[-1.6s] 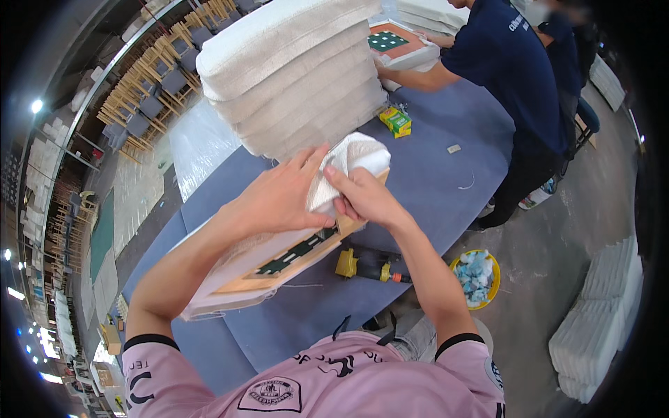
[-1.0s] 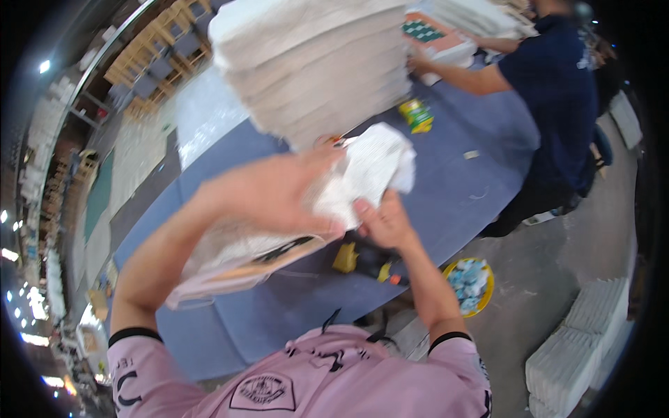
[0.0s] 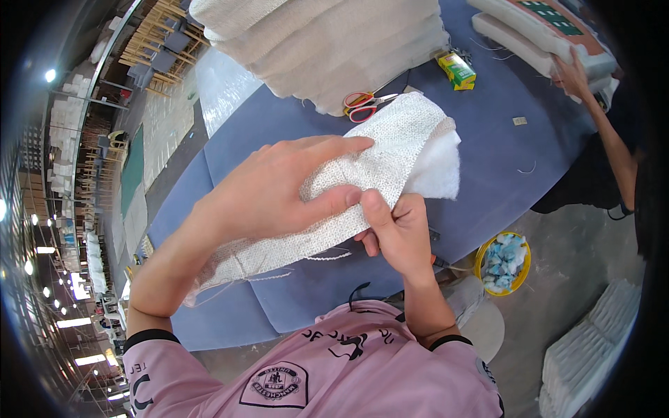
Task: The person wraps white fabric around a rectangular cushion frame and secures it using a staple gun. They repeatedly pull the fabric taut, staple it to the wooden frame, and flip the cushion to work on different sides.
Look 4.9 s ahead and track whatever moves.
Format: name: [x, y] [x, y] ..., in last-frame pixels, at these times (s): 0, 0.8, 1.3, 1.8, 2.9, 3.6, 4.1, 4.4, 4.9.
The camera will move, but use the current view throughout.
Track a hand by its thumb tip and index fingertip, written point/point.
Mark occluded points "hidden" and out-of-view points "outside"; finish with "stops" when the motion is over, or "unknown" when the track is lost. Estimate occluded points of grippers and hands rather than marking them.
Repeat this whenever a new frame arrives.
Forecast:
white fabric cushion with wooden frame: [319, 214] [327, 221] [332, 224] [324, 219] [302, 240] [325, 235] [333, 229] [337, 211] [334, 223]
yellow and black staple gun: [411, 251] [411, 251] [411, 251] [411, 251] [394, 335] [401, 330] [419, 296] [401, 272] [396, 335]
left hand: [354, 202]/[362, 143] [335, 238]/[355, 216] [338, 248]/[360, 231] [347, 224]/[364, 201] [357, 193]/[373, 171] [337, 189]/[356, 161] [343, 165]/[350, 153] [345, 142]/[346, 135] [348, 148]/[373, 124]
right hand: [365, 191]/[350, 221] [344, 228]/[342, 236] [346, 245]/[343, 227] [351, 226]/[347, 219] [389, 264]/[403, 243] [355, 248]/[376, 215] [391, 237]/[395, 217] [378, 239]/[379, 226] [425, 285]/[429, 275]

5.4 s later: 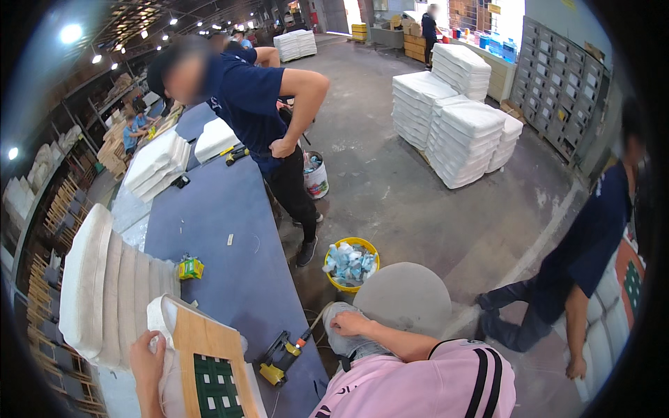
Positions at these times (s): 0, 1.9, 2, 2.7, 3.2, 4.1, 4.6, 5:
white fabric cushion with wooden frame: [204, 371] [201, 355] [202, 356] [188, 366] [177, 349] [179, 329] [180, 326] [187, 306]
left hand: [161, 340]/[155, 335] [140, 391]/[137, 382] [141, 388]/[139, 380] [89, 384]/[97, 386] [119, 386]/[115, 368] [203, 347]/[154, 337] [202, 344]/[159, 338] [205, 359]/[156, 340]
right hand: [335, 330]/[332, 326] [154, 327]/[168, 328] [154, 328]/[168, 329] [183, 288]/[185, 284] [186, 407]/[151, 375] [161, 327]/[174, 318] [176, 338]/[198, 334] [175, 345]/[190, 348]

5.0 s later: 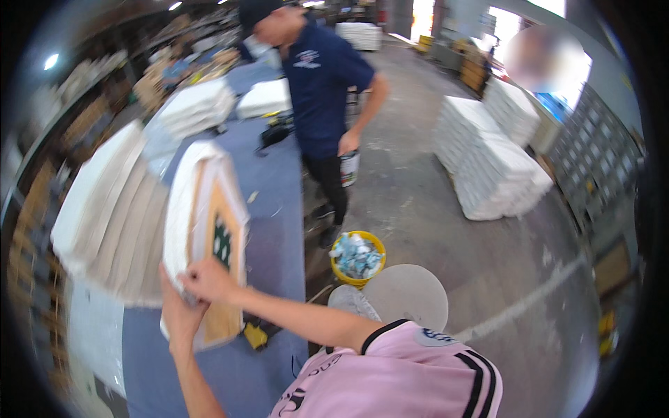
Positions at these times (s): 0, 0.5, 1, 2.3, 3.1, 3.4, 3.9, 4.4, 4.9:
white fabric cushion with wooden frame: [206, 240] [217, 260] [262, 285] [253, 304] [243, 301] [244, 298] [243, 297] [218, 285] [182, 343]
left hand: [204, 299]/[160, 265] [214, 331]/[183, 305] [208, 304]/[207, 305] [181, 324]/[180, 315] [232, 325]/[213, 321] [292, 320]/[278, 306] [306, 327]/[291, 309] [248, 335]/[227, 296] [210, 352]/[153, 338]
right hand: [179, 275]/[193, 283] [199, 325]/[221, 335] [297, 336]/[299, 342] [287, 269]/[294, 249] [275, 279]/[280, 259] [274, 279]/[279, 259] [295, 316]/[293, 321] [243, 299]/[245, 289] [173, 336]/[177, 313]

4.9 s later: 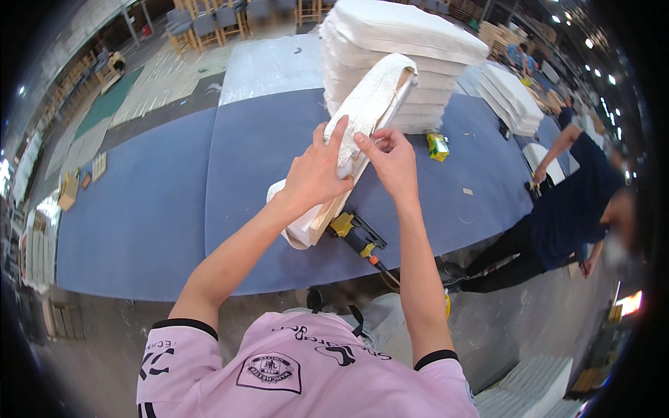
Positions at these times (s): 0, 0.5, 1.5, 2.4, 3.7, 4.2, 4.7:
white fabric cushion with wooden frame: [347, 152] [324, 150] [320, 151] [287, 157] hidden hidden [307, 199]
left hand: [346, 183]/[342, 119] [325, 191]/[291, 143] [340, 54]/[318, 43] unknown
right hand: [355, 140]/[375, 142] [313, 144]/[332, 166] [296, 200]/[312, 219] [273, 189]/[281, 205] [308, 318]/[318, 313] [301, 331]/[303, 326] [265, 346]/[254, 335]

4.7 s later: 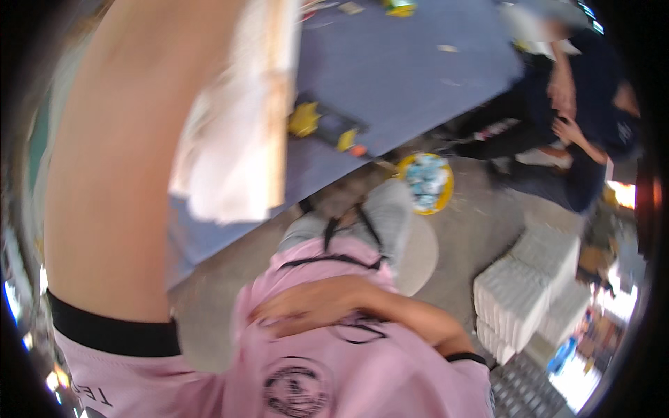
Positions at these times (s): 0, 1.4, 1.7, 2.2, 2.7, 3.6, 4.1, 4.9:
white fabric cushion with wooden frame: [246, 104] [279, 54] [259, 48] [263, 46] [180, 58] [196, 51] [204, 37] [196, 42]
left hand: outside outside outside outside [151, 36]/[124, 30] outside outside [232, 143]/[163, 83]
right hand: [276, 333]/[258, 317] [280, 29]/[294, 59] [216, 47]/[265, 72] [276, 65]/[290, 99] [200, 78]/[203, 95] [210, 106]/[200, 114] [236, 83]/[216, 81] [195, 102]/[193, 101]

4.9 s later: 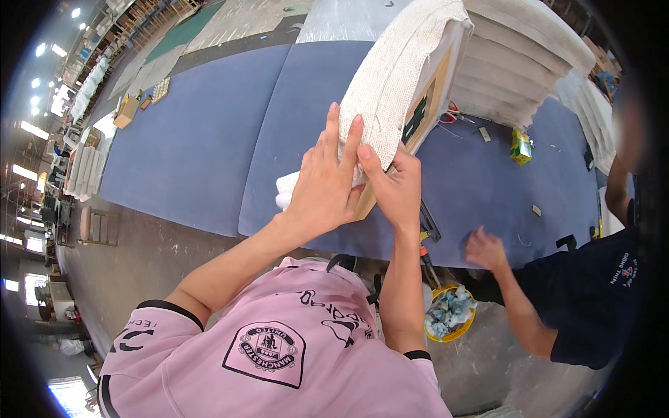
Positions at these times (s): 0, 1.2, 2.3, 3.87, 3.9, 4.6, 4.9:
white fabric cushion with wooden frame: [387, 110] [382, 143] [406, 124] [389, 102] [388, 102] [409, 116] [450, 142]
yellow and black staple gun: [426, 228] [426, 228] [426, 228] [425, 166] [423, 166] [443, 246] [443, 246]
left hand: [356, 184]/[354, 117] [386, 174]/[364, 86] [411, 135]/[393, 69] [374, 136]/[361, 68] [374, 135]/[360, 67] [412, 157]/[404, 82] [376, 181]/[390, 138]
right hand: [364, 146]/[358, 141] [383, 177]/[377, 156] [423, 155]/[405, 149] [410, 166]/[413, 167] [410, 166]/[412, 166] [420, 174]/[430, 161] [420, 179]/[461, 162]

